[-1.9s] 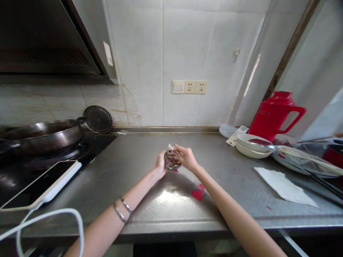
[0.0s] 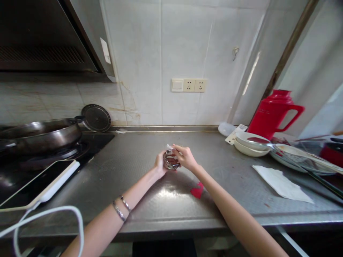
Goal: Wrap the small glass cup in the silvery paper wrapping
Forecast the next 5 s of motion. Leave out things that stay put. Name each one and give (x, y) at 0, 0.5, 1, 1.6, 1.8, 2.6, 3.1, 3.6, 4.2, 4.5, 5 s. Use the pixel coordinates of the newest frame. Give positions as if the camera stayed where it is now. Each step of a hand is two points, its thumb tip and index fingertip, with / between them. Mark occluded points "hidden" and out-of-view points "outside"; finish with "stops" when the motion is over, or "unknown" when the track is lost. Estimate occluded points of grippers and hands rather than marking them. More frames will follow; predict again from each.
small faceted glass cup: (171, 160) (163, 155) (163, 154) (166, 155) (166, 155) (167, 154) (175, 148) (169, 149) (173, 152) stops
small silvery-white paper piece: (169, 148) (167, 150) (166, 151) (180, 142) (174, 146) (173, 146) (181, 142) (171, 143) (177, 141) (171, 143) (173, 144)
left hand: (168, 151)/(176, 154) (158, 150)/(164, 148) (158, 148)/(163, 149) (160, 147)/(168, 147) unknown
right hand: (173, 150)/(167, 149) (170, 154)/(163, 150) (170, 154)/(165, 154) (180, 140)/(179, 145) (173, 146)/(172, 150) (171, 152)/(168, 150) (177, 145)/(177, 146) (168, 152)/(168, 145) (179, 141)/(177, 146) (175, 146)/(171, 148) (176, 146)/(171, 146)

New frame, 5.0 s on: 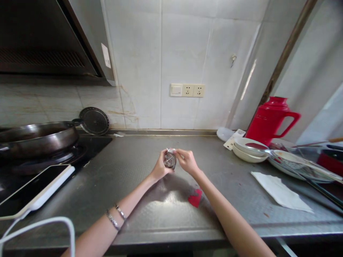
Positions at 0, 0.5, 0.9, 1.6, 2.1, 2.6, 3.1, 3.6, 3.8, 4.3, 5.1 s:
small silvery-white paper piece: (171, 151) (169, 150) (173, 148) (166, 153) (170, 150) (166, 152) (172, 148) (171, 148) (167, 150) (171, 148) (164, 154)
left hand: (175, 172)/(170, 151) (173, 171)/(169, 150) (173, 172)/(170, 150) (175, 168)/(170, 155) (177, 172)/(170, 153) (176, 168)/(170, 154) (177, 170)/(171, 153) (173, 166)/(171, 152) (171, 165)/(169, 153) (174, 169)/(173, 154) (169, 162)/(170, 155)
right hand: (174, 153)/(169, 152) (174, 154)/(168, 153) (175, 148)/(175, 157) (172, 158)/(165, 156) (173, 150)/(174, 160) (171, 156)/(165, 154) (175, 149)/(174, 157) (174, 151)/(172, 156) (172, 155)/(166, 153) (175, 149)/(173, 158) (169, 160)/(162, 158)

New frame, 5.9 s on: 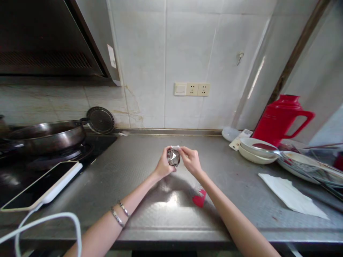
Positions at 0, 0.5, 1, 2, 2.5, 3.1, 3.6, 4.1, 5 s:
small silvery-white paper piece: (175, 148) (170, 150) (167, 155) (171, 150) (173, 147) (167, 154) (173, 147) (170, 150) (174, 147)
right hand: (178, 149)/(174, 153) (176, 157)/(169, 154) (175, 158)/(167, 155) (178, 153)/(172, 152) (179, 149)/(175, 147) (175, 156)/(169, 154) (178, 150)/(173, 149) (176, 156)/(169, 152) (175, 150)/(174, 148)

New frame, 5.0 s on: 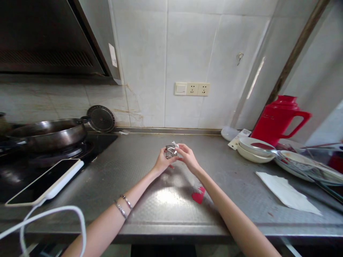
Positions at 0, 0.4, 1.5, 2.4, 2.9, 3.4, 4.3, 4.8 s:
small faceted glass cup: (170, 151) (171, 152) (171, 153) (173, 160) (172, 158) (173, 154) (174, 155) (171, 157)
small silvery-white paper piece: (175, 145) (177, 146) (178, 147) (169, 152) (169, 152) (174, 145) (174, 147) (169, 153)
left hand: (178, 156)/(170, 149) (179, 158)/(171, 148) (180, 164)/(172, 148) (182, 167)/(180, 157) (182, 166)/(176, 151) (182, 163)/(174, 150) (183, 163)/(176, 152) (180, 163)/(174, 155)
right hand: (175, 148)/(175, 146) (174, 151)/(174, 146) (178, 149)/(177, 151) (175, 157)/(167, 153) (176, 157)/(168, 154) (179, 149)/(174, 147) (179, 149)/(174, 149) (176, 154)/(169, 154)

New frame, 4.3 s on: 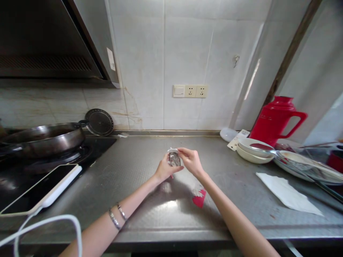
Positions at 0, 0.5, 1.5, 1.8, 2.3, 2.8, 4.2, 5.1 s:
small silvery-white paper piece: (173, 150) (168, 157) (171, 151) (171, 150) (165, 158) (174, 149) (173, 145) (176, 147)
left hand: (183, 167)/(176, 155) (180, 166)/(174, 158) (180, 166)/(174, 158) (182, 167)/(174, 156) (176, 161)/(170, 155) (181, 163)/(172, 154) (179, 163)/(170, 146) (180, 169)/(173, 151)
right hand: (179, 152)/(174, 153) (176, 158)/(169, 158) (178, 155)/(171, 153) (178, 154)/(172, 151) (175, 163)/(165, 159) (180, 152)/(174, 149) (172, 157)/(173, 145) (178, 149)/(175, 151)

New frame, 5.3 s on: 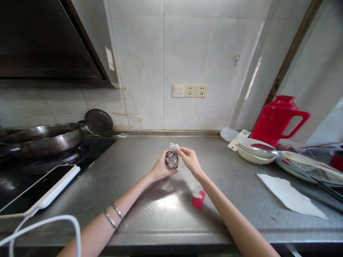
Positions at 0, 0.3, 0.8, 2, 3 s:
small silvery-white paper piece: (174, 147) (168, 153) (167, 156) (174, 149) (172, 148)
right hand: (176, 149)/(172, 152) (172, 157)/(166, 154) (173, 160)/(165, 156) (179, 149)/(175, 152) (178, 152)/(172, 152)

